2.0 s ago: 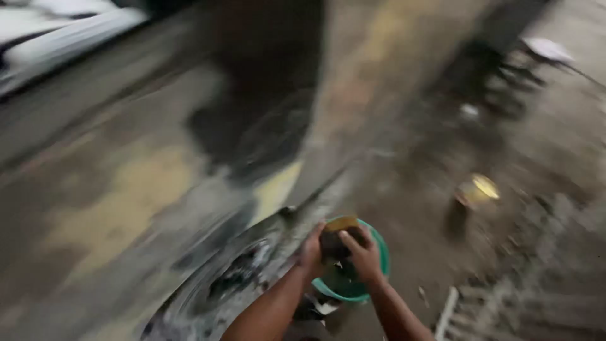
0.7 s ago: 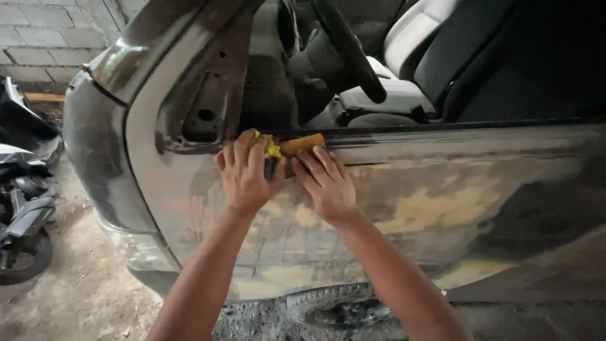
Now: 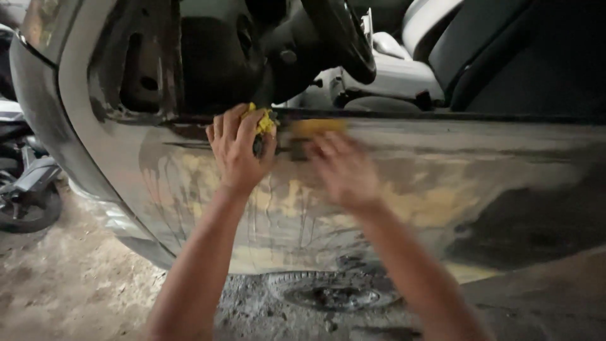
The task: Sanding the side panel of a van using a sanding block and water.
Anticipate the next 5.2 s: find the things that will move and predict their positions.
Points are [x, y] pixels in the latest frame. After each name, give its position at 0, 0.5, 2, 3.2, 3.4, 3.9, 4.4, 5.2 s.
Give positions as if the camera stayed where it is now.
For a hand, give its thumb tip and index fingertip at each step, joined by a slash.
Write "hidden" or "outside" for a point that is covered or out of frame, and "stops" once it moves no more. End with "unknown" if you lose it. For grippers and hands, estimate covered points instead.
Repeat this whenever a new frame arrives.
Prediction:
orange sanding block wrapped in dark sandpaper: [317, 134] [314, 129] [379, 117] [554, 129] [432, 147] [539, 149] [561, 153] [307, 143]
crumpled yellow and black rag: [263, 127] [268, 121] [312, 124] [322, 124] [378, 132] [540, 134] [541, 126] [208, 117]
left hand: [271, 125]/[260, 106] [275, 126]/[267, 108] [320, 124]/[313, 109] [330, 126]/[325, 112] [380, 130]/[377, 115] [517, 144]/[534, 126] [519, 135]/[530, 117] [210, 120]/[200, 107]
right hand: [316, 169]/[308, 144] [311, 156]/[305, 141] [364, 147]/[367, 125] [524, 141]/[538, 131] [418, 158]/[428, 143] [539, 161]/[558, 152] [549, 150]/[573, 140] [302, 164]/[296, 144]

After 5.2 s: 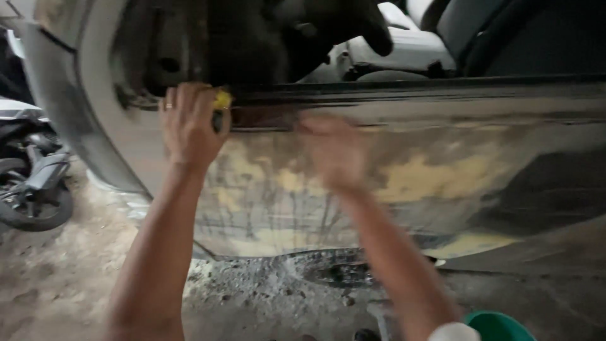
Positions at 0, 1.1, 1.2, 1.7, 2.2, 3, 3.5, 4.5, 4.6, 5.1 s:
orange sanding block wrapped in dark sandpaper: [317, 128] [318, 141] [405, 138] [484, 148] [531, 154] [514, 143] outside [539, 155] [489, 168] [463, 192]
crumpled yellow and black rag: [221, 104] [214, 106] [213, 106] [329, 112] [389, 116] [423, 112] [423, 114] [435, 114] [435, 114] [429, 113]
left hand: [223, 107]/[213, 95] [219, 107]/[207, 94] [220, 106]/[206, 94] [328, 115]/[330, 98] [389, 117]/[393, 99] [425, 113]/[427, 99] [424, 113]/[427, 100] [436, 113]/[442, 103] [436, 115]/[443, 99] [431, 113]/[435, 100]
right hand: [312, 149]/[306, 129] [302, 149]/[306, 143] [395, 143]/[406, 131] [476, 144]/[485, 142] [456, 171]/[459, 160] [416, 177]/[412, 174] [591, 156]/outside [511, 160]/[511, 153] [488, 181]/[491, 171] [467, 199]/[462, 193]

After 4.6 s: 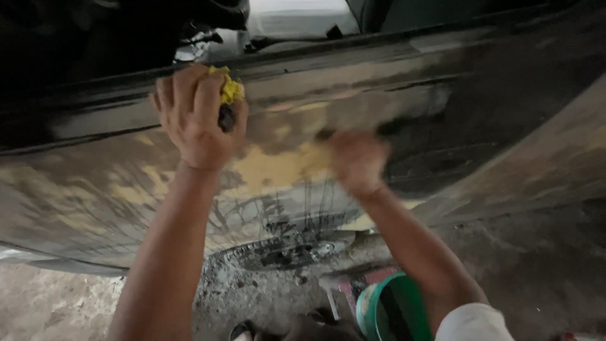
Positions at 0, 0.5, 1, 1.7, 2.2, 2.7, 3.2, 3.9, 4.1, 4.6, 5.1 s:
orange sanding block wrapped in dark sandpaper: [339, 140] [328, 167] [304, 155] [319, 168] [350, 130] [304, 150] [259, 164] [315, 91] [263, 179] [329, 188] [306, 174]
crumpled yellow and black rag: [228, 94] [221, 94] [216, 92] [214, 94] [208, 88] [115, 94] [125, 95] [143, 91] [185, 89] [264, 76] [254, 76]
left hand: [235, 94]/[224, 77] [229, 92]/[216, 78] [223, 87]/[212, 73] [227, 92]/[209, 79] [216, 89]/[201, 72] [124, 91]/[102, 82] [133, 94]/[110, 81] [157, 92]/[128, 78] [189, 89]/[173, 69] [266, 79]/[260, 58] [254, 86]/[250, 60]
right hand: [340, 153]/[341, 143] [331, 174]/[327, 168] [289, 162]/[276, 147] [325, 179]/[318, 169] [335, 147]/[311, 139] [297, 169]/[290, 159] [258, 178]/[254, 161] [278, 117]/[276, 104] [269, 191]/[250, 179] [324, 190]/[329, 191] [323, 172]/[325, 163]

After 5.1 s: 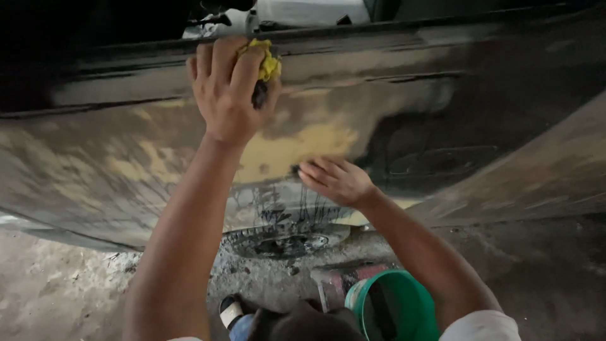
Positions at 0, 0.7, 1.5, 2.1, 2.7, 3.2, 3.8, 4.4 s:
orange sanding block wrapped in dark sandpaper: [311, 170] [418, 100] [275, 172] [340, 179] [355, 161] [326, 158] [383, 87] [341, 85]
left hand: [265, 78]/[264, 52] [269, 73]/[259, 57] [274, 78]/[266, 58] [273, 79]/[265, 60] [275, 75]/[265, 61] [269, 76]/[260, 60] [265, 75]/[253, 61] [269, 78]/[260, 62]
right hand: [328, 168]/[330, 159] [390, 102]/[396, 88] [289, 173]/[289, 152] [340, 192]/[327, 183] [354, 169]/[361, 171] [333, 169]/[325, 157] [363, 111]/[365, 106] [320, 142]/[307, 125]

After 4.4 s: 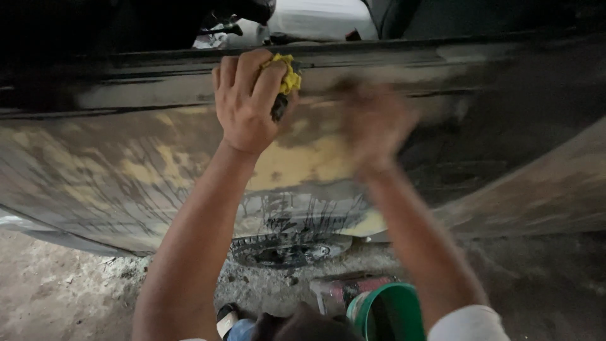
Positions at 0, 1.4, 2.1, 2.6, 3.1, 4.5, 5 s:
orange sanding block wrapped in dark sandpaper: [360, 95] [226, 175] [255, 102] [244, 112] [263, 114] [252, 178] [248, 164]
crumpled yellow and black rag: [287, 81] [137, 66] [139, 66] [132, 62] [135, 65] [138, 61] [129, 61]
left hand: [292, 84]/[286, 67] [149, 72]/[124, 48] [153, 64]/[124, 44] [144, 58]/[114, 42] [150, 62]/[120, 48] [145, 62]/[121, 43] [137, 55]/[113, 45]
right hand: [335, 149]/[324, 132] [211, 183]/[214, 177] [256, 131]/[244, 110] [250, 126]/[236, 116] [264, 127]/[259, 119] [259, 191]/[244, 181] [258, 180]/[250, 163]

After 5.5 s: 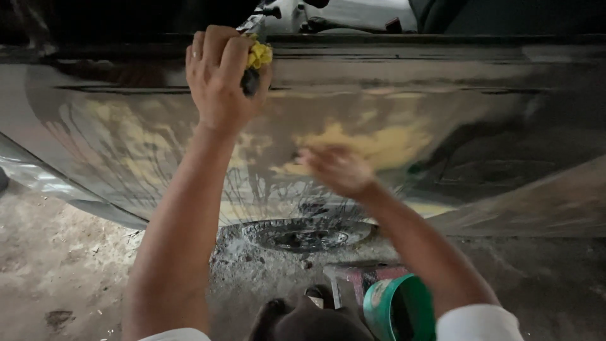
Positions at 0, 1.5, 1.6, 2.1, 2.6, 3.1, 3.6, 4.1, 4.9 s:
orange sanding block wrapped in dark sandpaper: [312, 155] [316, 148] [378, 130] [349, 155] [276, 154] [262, 172] [247, 171] [250, 156] [328, 117]
crumpled yellow and black rag: [258, 61] [319, 60] [305, 56] [440, 70] [264, 51] [238, 50] [225, 52] stops
left hand: [258, 61]/[250, 46] [318, 59]/[310, 47] [309, 56]/[303, 38] [423, 64]/[436, 43] [264, 53]/[254, 31] [241, 46]/[227, 30] [226, 47]/[213, 30] [229, 52]/[213, 32] [229, 47]/[211, 32]
right hand: [321, 177]/[307, 159] [310, 162]/[299, 148] [358, 140]/[352, 136] [351, 163]/[348, 153] [377, 111]/[377, 104] [268, 187]/[253, 176] [248, 183]/[241, 170] [252, 161]/[254, 151] [331, 130]/[327, 116]

